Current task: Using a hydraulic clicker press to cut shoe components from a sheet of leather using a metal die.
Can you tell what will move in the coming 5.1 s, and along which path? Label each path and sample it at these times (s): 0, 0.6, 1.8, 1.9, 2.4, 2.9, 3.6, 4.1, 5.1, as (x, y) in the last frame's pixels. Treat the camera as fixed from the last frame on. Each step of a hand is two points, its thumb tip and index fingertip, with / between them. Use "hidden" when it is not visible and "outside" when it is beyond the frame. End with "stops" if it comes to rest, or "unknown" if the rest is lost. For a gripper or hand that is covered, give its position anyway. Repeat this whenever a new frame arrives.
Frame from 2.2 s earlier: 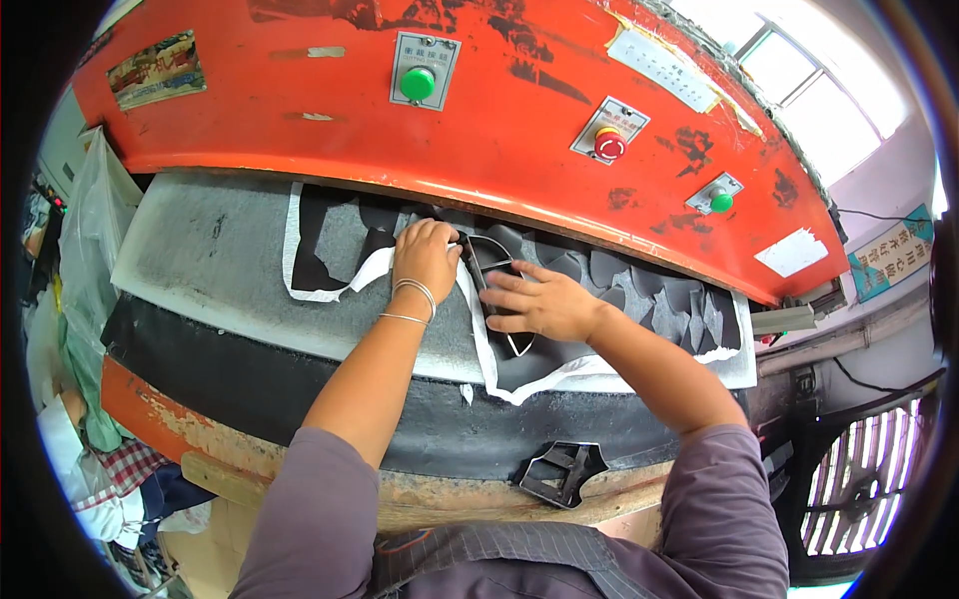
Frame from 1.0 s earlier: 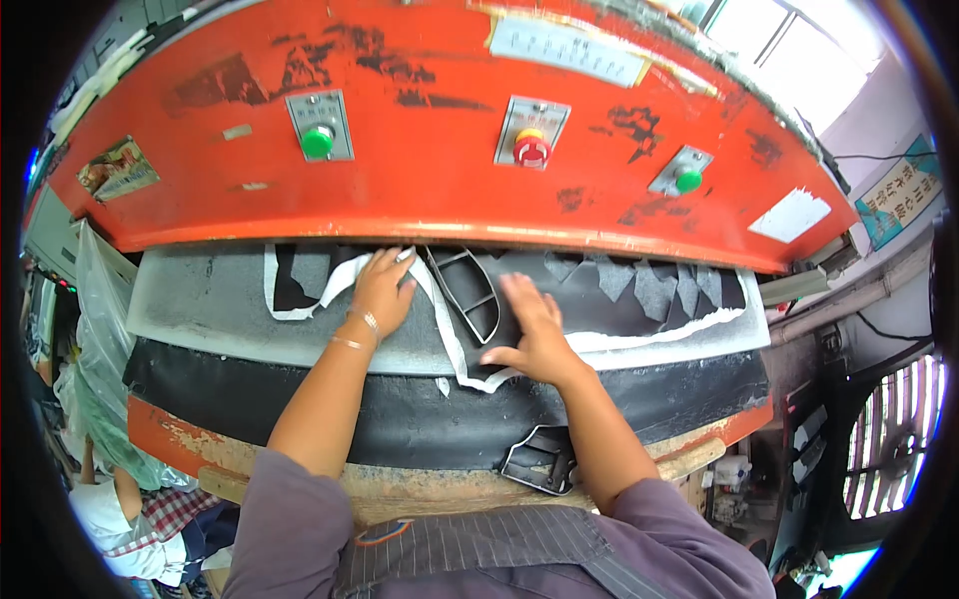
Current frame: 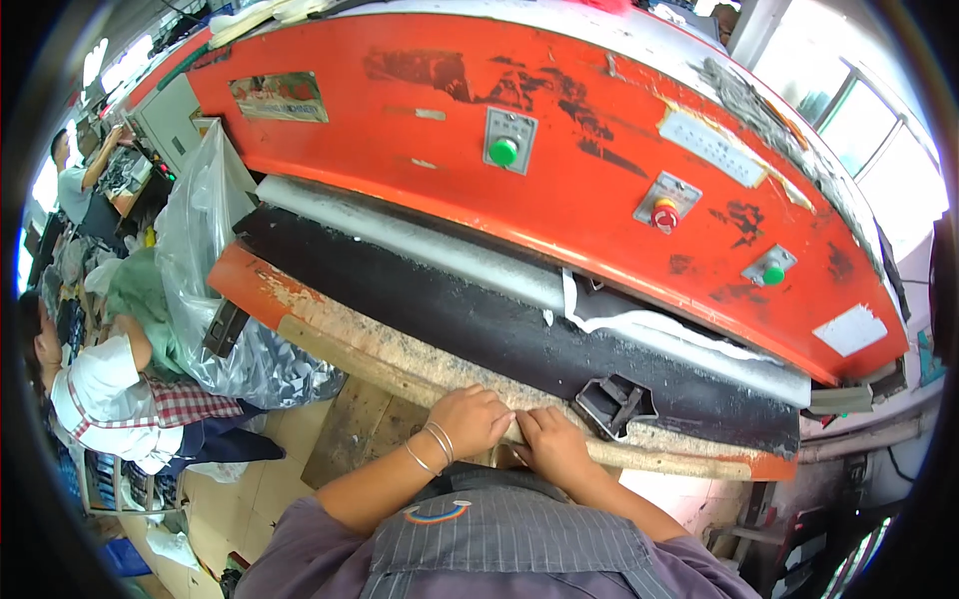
half-moon metal cutting die: (593, 283) (574, 243) (625, 279) (621, 278) (614, 269) (624, 266) (624, 266) (624, 266) (655, 310)
sliding press table with cutting board: (487, 337) (552, 315) (552, 315) (552, 315) (552, 315) (552, 315) (552, 315) (572, 315) (575, 359)
left hand: (509, 418)/(499, 417) (571, 322)/(581, 309) (579, 289)/(591, 255) (578, 290)/(591, 255) (577, 288)/(593, 255) (569, 281)/(582, 253) (542, 319)/(531, 323) (538, 368)/(531, 368) (599, 324)/(611, 280)
right hand: (516, 451)/(520, 416) (568, 263)/(589, 242) (592, 331)/(624, 293) (591, 330)/(621, 294) (583, 326)/(614, 296) (616, 314)/(654, 284) (620, 341)/(641, 310) (551, 388)/(553, 380) (677, 336)/(682, 288)

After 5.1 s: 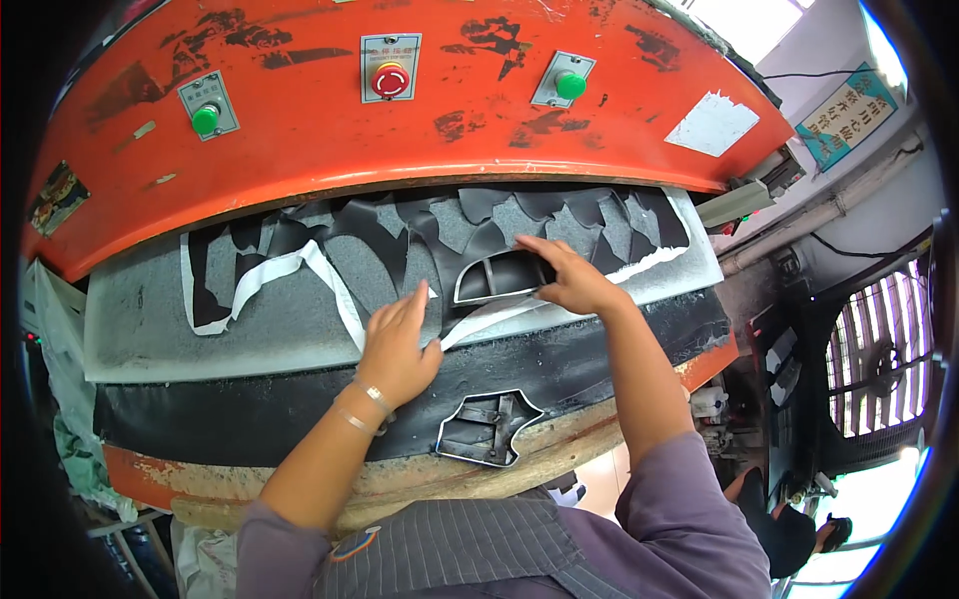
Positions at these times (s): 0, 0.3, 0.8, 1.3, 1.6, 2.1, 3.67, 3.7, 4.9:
half-moon metal cutting die: (502, 277) (498, 272) (501, 274) (652, 301) stops
gray half-moon leather cutouts: hidden hidden hidden hidden hidden hidden (577, 284) (585, 286) (581, 303)
sliding press table with cutting board: (420, 382) (420, 382) (420, 382) (420, 382) (420, 382) (444, 336) (541, 319) stops
left hand: (434, 347)/(421, 285) (446, 328)/(422, 275) (452, 337)/(431, 279) (139, 243)/(158, 241) (232, 316)/(232, 343) (428, 464)/(419, 463) (549, 280)/(539, 250) (564, 277)/(555, 246) (580, 335)/(562, 297)
right hand: (545, 298)/(525, 236) (548, 291)/(543, 240) (555, 288)/(556, 251) (620, 187)/(644, 149) (587, 274)/(603, 253) (553, 433)/(555, 411) (660, 269)/(660, 250) (665, 251)/(667, 238) (701, 231)/(692, 225)

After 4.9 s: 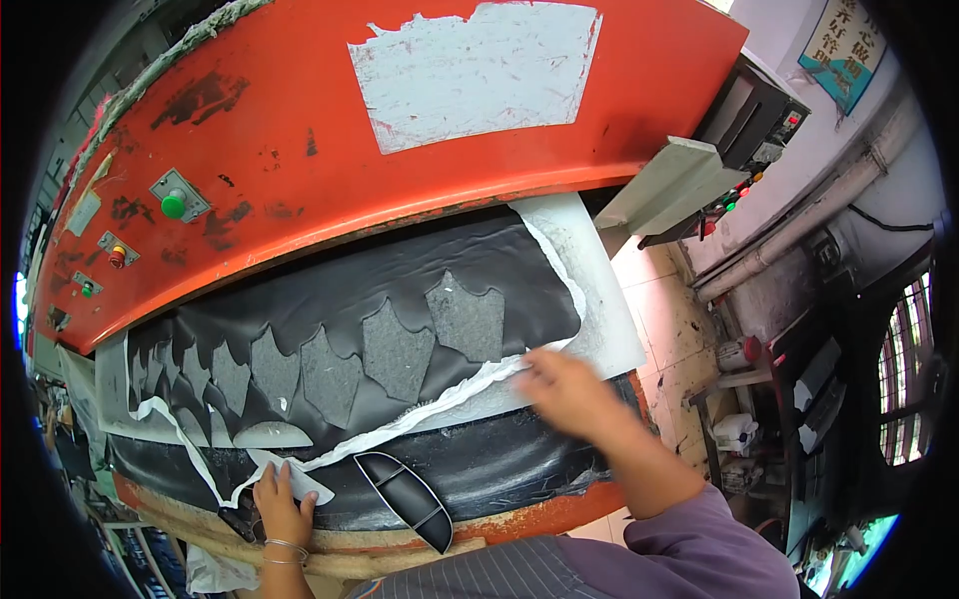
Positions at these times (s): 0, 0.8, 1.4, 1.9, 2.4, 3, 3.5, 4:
half-moon metal cutting die: (406, 499) (536, 316) (527, 288) (533, 291) (525, 312) hidden hidden hidden
gray half-moon leather cutouts: (292, 478) (288, 476) (288, 476) (288, 476) (288, 476) (288, 476) (255, 423) (296, 419)
sliding press table with cutting board: (360, 449) (360, 449) (360, 449) (360, 449) (360, 449) (360, 449) (255, 437) hidden
left hand: (313, 500)/(282, 466) (337, 452)/(329, 436) (497, 361)/(500, 346) (499, 364)/(505, 351) (284, 375)/(268, 342) (96, 315)/(89, 306) (296, 452)/(295, 430) (349, 430)/(342, 418)
right hand: (516, 394)/(524, 369) (556, 323)/(558, 324) (543, 325)/(552, 286) (539, 353)/(550, 307) (542, 385)/(575, 330) (155, 265)/(165, 229) (384, 514)/(372, 486) (449, 503)/(449, 477)

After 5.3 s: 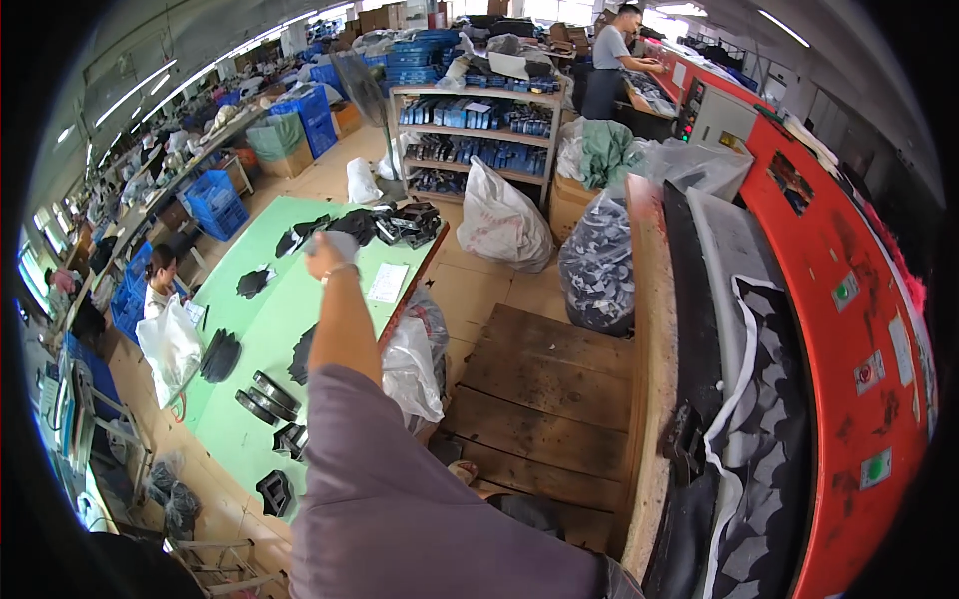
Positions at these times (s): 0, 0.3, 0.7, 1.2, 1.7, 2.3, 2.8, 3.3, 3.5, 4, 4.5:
half-moon metal cutting die: hidden hidden (610, 359) (611, 354) (597, 361) (545, 361) (618, 396) (933, 325) (930, 318) (916, 303) (916, 303)
black leather sheet with white edge: (767, 449) (767, 449) (767, 449) (767, 449) (767, 449) (767, 449) (767, 449) (767, 449) (767, 449) (748, 382) (741, 398)
gray half-moon leather cutouts: (337, 246) (492, 322) (554, 368) (458, 337) (254, 266) (216, 356) hidden hidden hidden hidden hidden
left hand: (315, 224)/(307, 225) (490, 292)/(498, 285) (560, 338)/(578, 344) (426, 323)/(419, 322) (230, 274)/(231, 273) (283, 275)/(262, 271) (358, 318)/(366, 332) (553, 255)/(556, 255) (616, 198)/(617, 196) (741, 234)/(737, 227) (745, 240)/(735, 237)
right hand: (691, 580)/(708, 565) (686, 519)/(707, 500) (561, 391)/(594, 363) (565, 383)/(587, 365) (566, 387)/(596, 377) (531, 393)/(555, 367) (609, 390)/(613, 391) (925, 358)/(930, 353) (927, 341)/(931, 343) (818, 355)/(832, 356) (745, 367)/(744, 380)

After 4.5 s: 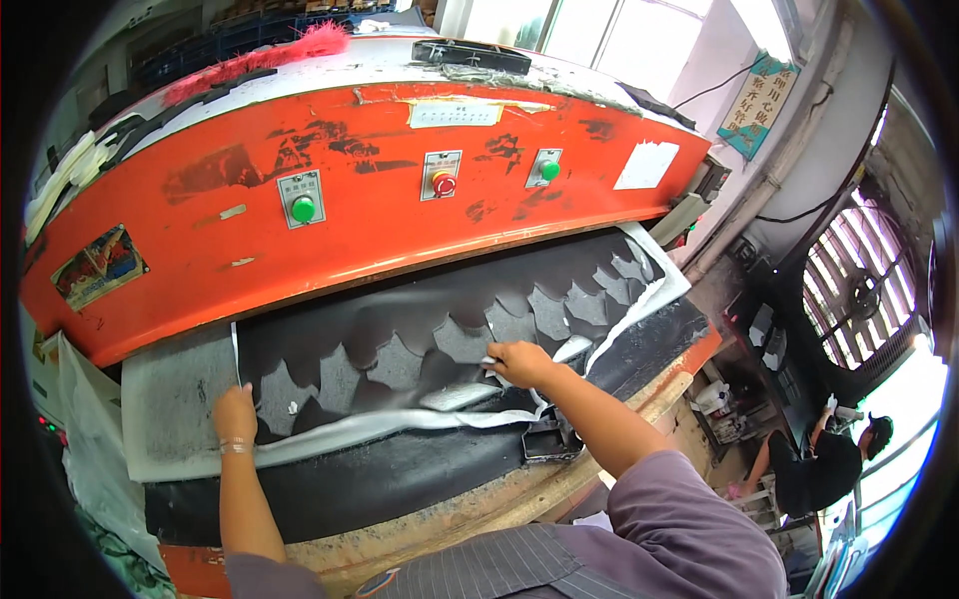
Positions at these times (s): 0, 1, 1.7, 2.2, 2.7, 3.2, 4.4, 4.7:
angular metal cutting die: (550, 439) (550, 439) (550, 439) (557, 517) (306, 398) (289, 400) (252, 400) (261, 398)
black leather sheet with white edge: (450, 337) (437, 362) (421, 395) (385, 383) stops
left hand: (247, 387)/(242, 404) (340, 544)/(282, 525) (238, 438)/(235, 441) (276, 404)/(258, 381) (337, 526)/(331, 503) (257, 462)/(253, 449) (158, 451)/(142, 455) (144, 458)/(125, 458)
right hand: (486, 368)/(495, 361) (662, 345)/(664, 325) (602, 417)/(599, 408) (591, 487)/(588, 481) (340, 407)/(346, 404) (328, 452)/(324, 406) (256, 381)/(232, 372) (262, 366)/(247, 369)

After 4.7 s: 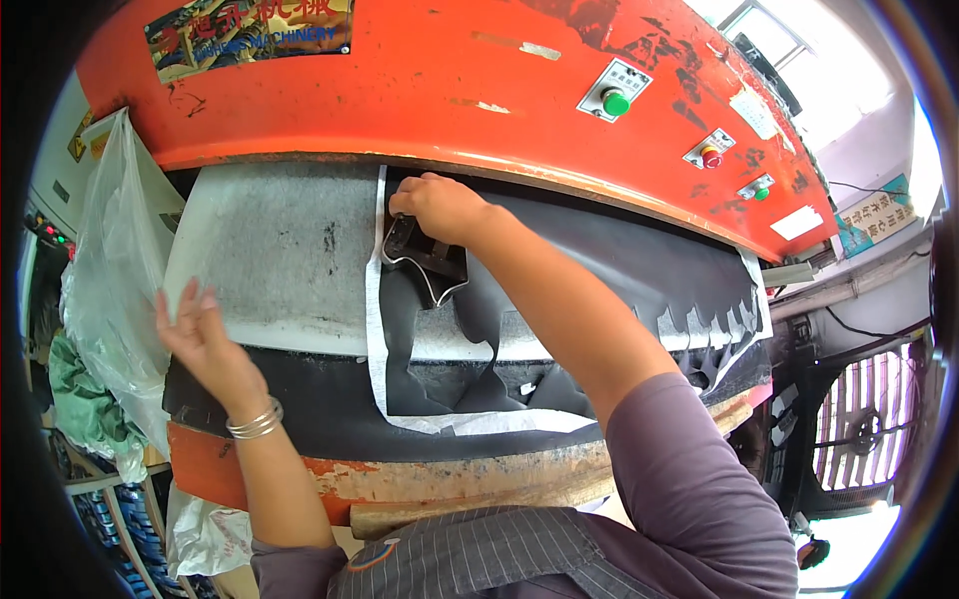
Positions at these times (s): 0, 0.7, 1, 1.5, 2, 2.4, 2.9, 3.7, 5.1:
angular metal cutting die: (426, 258) (474, 250) (474, 250) (470, 256) (421, 247) (414, 269) (418, 283) (412, 266) (415, 268)
left hand: (201, 304)/(163, 299) (403, 302)/(389, 260) (399, 302)/(388, 258) (396, 302)/(392, 259) (367, 300)/(360, 250) (366, 309)/(342, 254) (371, 318)/(333, 265) (372, 317)/(349, 261) (366, 309)/(349, 252)
right hand: (424, 218)/(397, 214) (526, 273)/(528, 232) (570, 370)/(578, 338) (468, 333)/(495, 273) (436, 313)/(465, 274) (403, 249)/(385, 255) (423, 242)/(410, 239) (447, 286)/(476, 252) (422, 242)/(395, 223)

